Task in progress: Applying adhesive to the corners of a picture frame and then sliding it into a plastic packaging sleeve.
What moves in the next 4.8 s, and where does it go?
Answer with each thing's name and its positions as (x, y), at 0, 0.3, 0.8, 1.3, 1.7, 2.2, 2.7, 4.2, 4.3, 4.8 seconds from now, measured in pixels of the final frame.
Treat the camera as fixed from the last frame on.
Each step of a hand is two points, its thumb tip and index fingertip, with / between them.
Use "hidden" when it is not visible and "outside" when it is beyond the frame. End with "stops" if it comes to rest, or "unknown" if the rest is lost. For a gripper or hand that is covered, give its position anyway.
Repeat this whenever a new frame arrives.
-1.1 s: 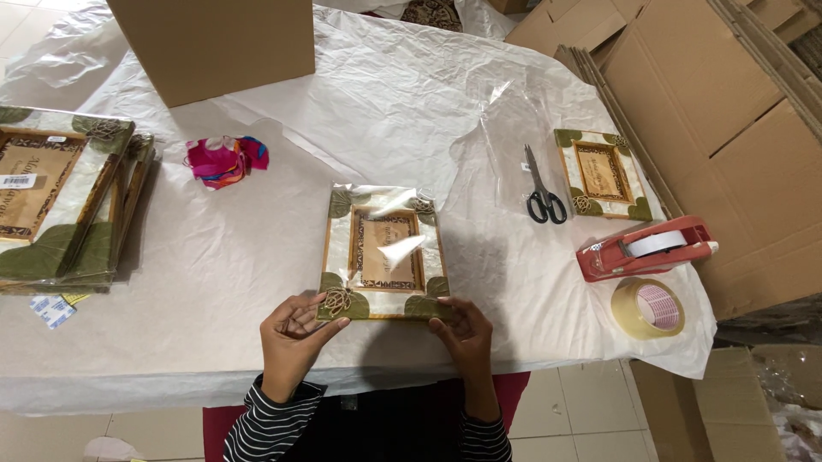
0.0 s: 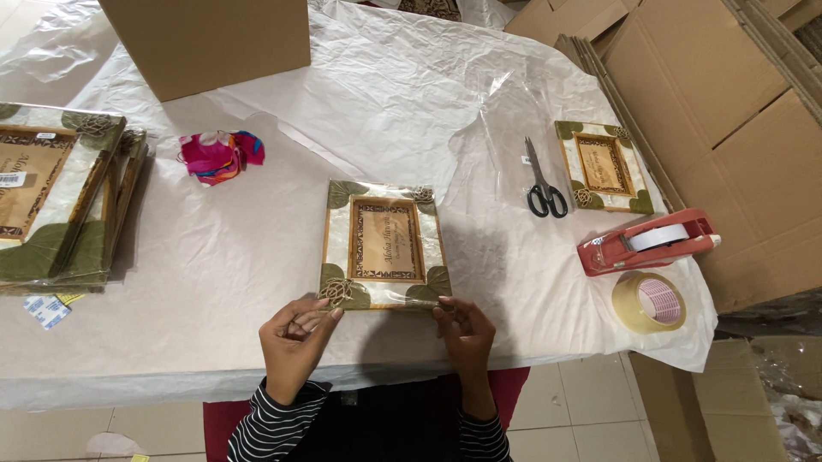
right hand: (436, 311)/(443, 301) (432, 314)/(438, 300) (436, 311)/(440, 303) (435, 309)/(437, 299) (437, 308)/(438, 304) (440, 307)/(439, 303) (444, 312)/(447, 307) (428, 319)/(432, 312) (430, 318)/(433, 312) (424, 328)/(437, 308)

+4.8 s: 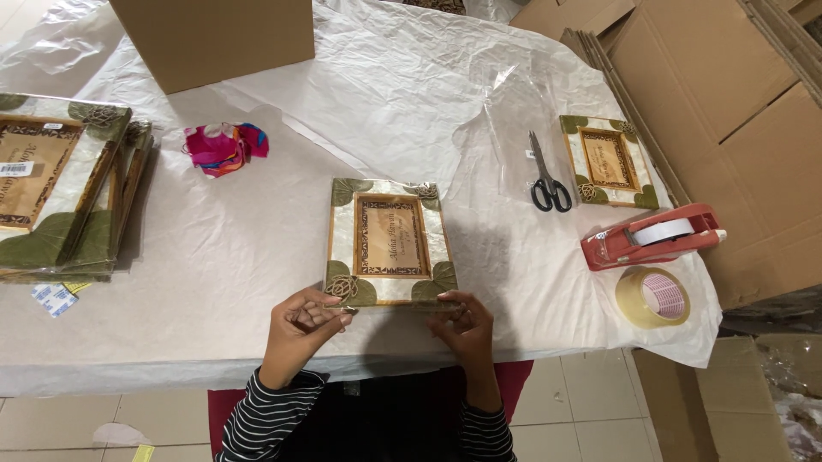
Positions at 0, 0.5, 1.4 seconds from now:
right hand: (426, 321)/(439, 301) (426, 308)/(445, 285) (423, 304)/(442, 287)

